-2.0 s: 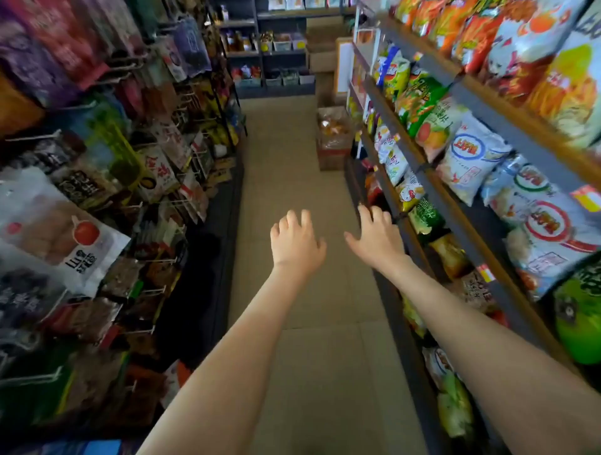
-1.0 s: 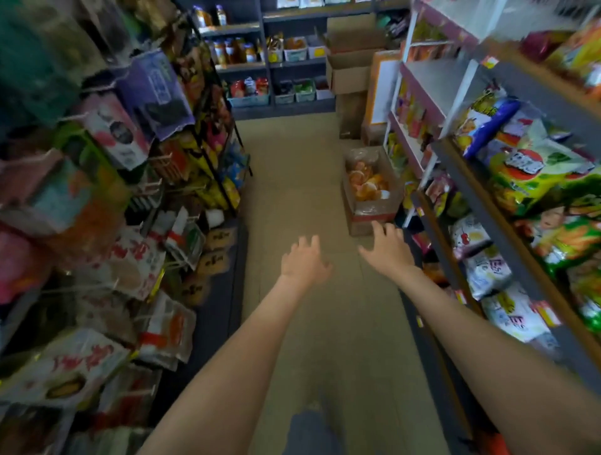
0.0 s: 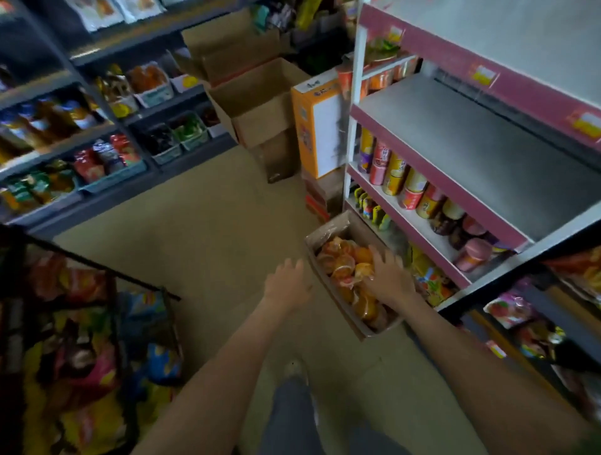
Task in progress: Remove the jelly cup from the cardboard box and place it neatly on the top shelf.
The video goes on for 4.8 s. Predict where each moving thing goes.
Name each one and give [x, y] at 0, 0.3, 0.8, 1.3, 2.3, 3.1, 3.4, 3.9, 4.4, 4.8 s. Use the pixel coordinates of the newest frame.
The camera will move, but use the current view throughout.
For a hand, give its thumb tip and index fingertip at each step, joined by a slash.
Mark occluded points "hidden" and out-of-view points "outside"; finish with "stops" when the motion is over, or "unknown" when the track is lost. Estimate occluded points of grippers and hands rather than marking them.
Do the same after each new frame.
orange jelly cup: hidden hidden [326, 243] [326, 243] [339, 254] [361, 198] [371, 142] [387, 9] outside outside
orange jelly cup: hidden hidden hidden [371, 275] [366, 279] [382, 209] [394, 145] outside outside outside
left hand: [315, 286]/[300, 265] [313, 240]/[307, 224] [321, 243]/[319, 228] [327, 260]/[333, 246] [339, 259]/[342, 252] [359, 198]/[363, 206] [369, 141]/[376, 154] [384, 10]/[396, 16] outside outside
right hand: [361, 273]/[372, 243] [350, 250]/[364, 232] [345, 256]/[350, 242] [350, 281]/[362, 266] [356, 279]/[385, 281] [373, 220]/[392, 216] [383, 156]/[399, 149] [424, 31]/outside [487, 15]/outside outside

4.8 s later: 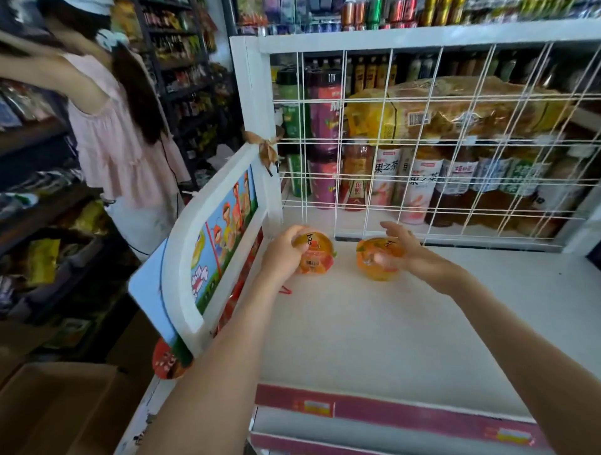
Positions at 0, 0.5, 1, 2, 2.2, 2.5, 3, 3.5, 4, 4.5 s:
orange jelly cup: [313, 252] [311, 246] [309, 247] [314, 235] stops
orange jelly cup: [379, 258] [370, 271] [356, 245] [321, 270] [312, 266] [308, 264] [305, 264] [306, 254] stops
left hand: [307, 240]/[310, 226] [310, 236]/[303, 222] [303, 237]/[296, 225] [302, 219]/[308, 214] [309, 249]/[302, 237] [295, 252]/[294, 238] [298, 270]/[284, 235] [333, 332]/[330, 298] outside outside
right hand: [366, 263]/[375, 226] [373, 260]/[363, 248] [364, 233]/[353, 218] [334, 257]/[323, 241] [330, 257]/[320, 240] [326, 253]/[319, 237] [321, 272]/[326, 242] [355, 335]/[360, 301] outside outside

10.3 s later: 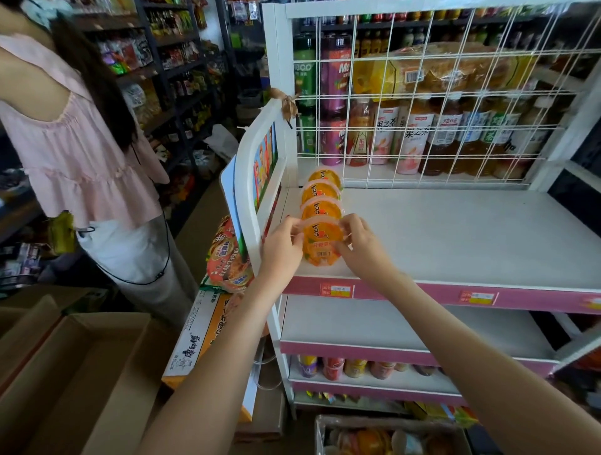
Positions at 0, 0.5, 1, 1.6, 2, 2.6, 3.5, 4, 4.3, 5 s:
orange jelly cup: [321, 240] [311, 262] stops
orange jelly cup: hidden outside outside outside outside outside outside [535, 356] [435, 228] [321, 146]
orange jelly cup: hidden outside outside outside outside outside outside [573, 357] [449, 248] [368, 185]
left hand: [301, 230]/[301, 220] [329, 263]/[328, 243] outside outside outside outside [489, 434]/[510, 440] [499, 304]/[537, 321] [426, 191]/[428, 197] [305, 129]/[306, 134]
right hand: [335, 237]/[338, 224] [376, 278]/[372, 263] outside outside outside outside/[417, 452] outside/[554, 445] [551, 373]/[523, 333] [435, 247]/[429, 220] [366, 184]/[372, 174]

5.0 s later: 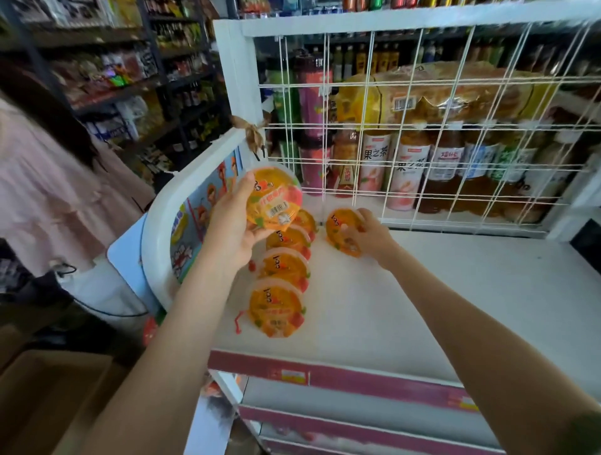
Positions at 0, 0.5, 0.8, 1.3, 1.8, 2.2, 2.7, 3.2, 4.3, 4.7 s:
orange jelly cup: [273, 197] [277, 210] [306, 228] [348, 262] [347, 257] [344, 256] [345, 255] [348, 255] [347, 244] [347, 244]
left hand: [254, 176]/[258, 180] [260, 186]/[261, 194] [303, 195]/[303, 198] [364, 229]/[367, 225] [323, 208]/[340, 194] [333, 216]/[328, 218] [321, 212]/[336, 214] [290, 208]/[303, 207] [424, 402]/[430, 377] outside
right hand: [343, 229]/[352, 216] [333, 234]/[346, 219] [341, 233]/[361, 205] [350, 262]/[344, 227] [355, 257]/[346, 223] [359, 255]/[346, 227] [361, 248]/[353, 229] [363, 253]/[356, 231] [452, 406]/[448, 374] outside

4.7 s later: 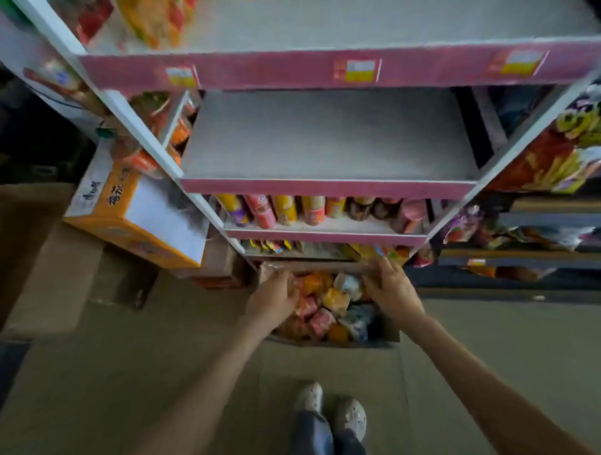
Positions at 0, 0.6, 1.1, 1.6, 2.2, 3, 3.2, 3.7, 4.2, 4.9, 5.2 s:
orange jelly cup: hidden [291, 306] [288, 305] [287, 269] [264, 131] outside outside outside outside [254, 31] [256, 25]
orange jelly cup: [313, 282] [313, 282] [311, 290] [333, 272] [356, 101] outside outside outside outside stops
left hand: [298, 287]/[291, 278] [288, 309]/[286, 299] [278, 297]/[276, 295] [272, 271]/[276, 272] [244, 126]/[251, 128] outside outside outside outside [234, 16]/[227, 4] [233, 24]/outside
right hand: [364, 275]/[369, 259] [322, 301]/[322, 281] [317, 292]/[310, 281] [342, 258]/[327, 258] [358, 76]/[328, 96] [251, 16]/outside [246, 10]/outside [260, 18]/outside outside [264, 25]/outside [267, 27]/outside

